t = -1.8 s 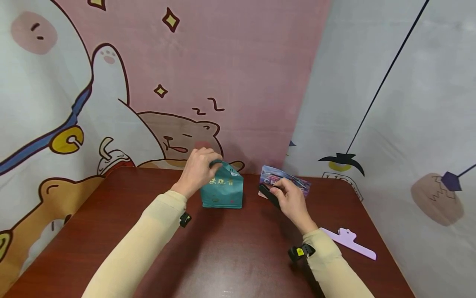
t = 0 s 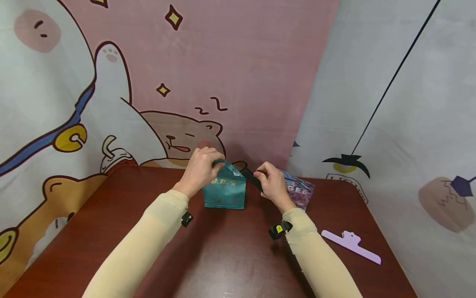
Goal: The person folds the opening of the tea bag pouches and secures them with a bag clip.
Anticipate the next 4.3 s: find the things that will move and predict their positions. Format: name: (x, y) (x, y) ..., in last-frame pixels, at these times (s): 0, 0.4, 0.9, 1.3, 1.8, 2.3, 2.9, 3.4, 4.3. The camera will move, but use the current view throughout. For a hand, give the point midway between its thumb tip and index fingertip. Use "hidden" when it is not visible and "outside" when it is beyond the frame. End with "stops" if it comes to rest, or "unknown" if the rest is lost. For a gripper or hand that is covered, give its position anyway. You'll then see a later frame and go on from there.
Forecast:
black bag clip: (254, 180) (253, 181) (251, 180) (250, 177) (248, 176) (245, 175) (242, 173) (240, 171) (236, 170)
right hand: (261, 173) (259, 173) (257, 172) (256, 170) (254, 169) (252, 168) (250, 165) (248, 165) (246, 164)

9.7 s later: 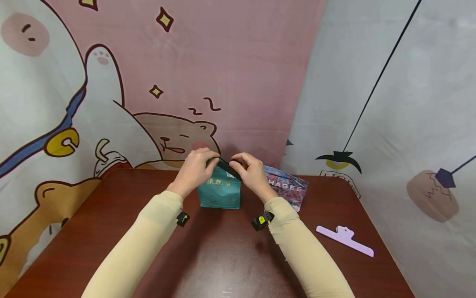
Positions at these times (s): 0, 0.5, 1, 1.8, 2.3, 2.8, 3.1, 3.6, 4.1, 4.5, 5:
left hand: (225, 159) (227, 157) (234, 158) (245, 163) (252, 165) (261, 169) (265, 172) (272, 175) (276, 177) (281, 178) (285, 178)
right hand: (236, 161) (247, 164) (262, 170) (280, 175) (291, 178) (298, 182) (301, 181) (305, 183) stops

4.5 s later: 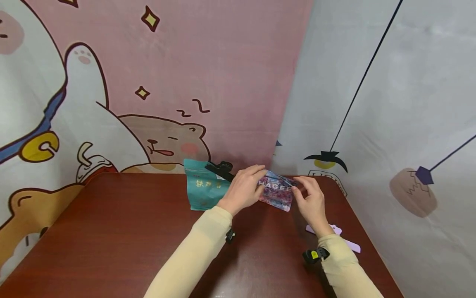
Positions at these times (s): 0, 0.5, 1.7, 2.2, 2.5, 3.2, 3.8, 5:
right hand: (299, 183) (298, 183) (297, 184) (298, 184) (298, 185) (298, 188) (297, 190) (293, 193)

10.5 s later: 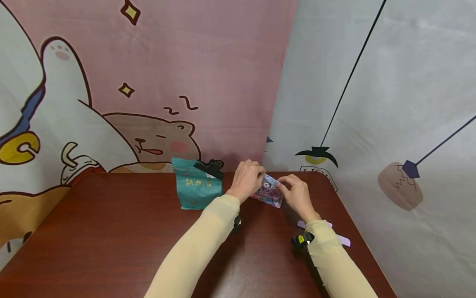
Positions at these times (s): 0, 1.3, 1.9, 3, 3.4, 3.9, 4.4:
right hand: (283, 183) (287, 186) (289, 186) (306, 201) (315, 210) (322, 216) (326, 223)

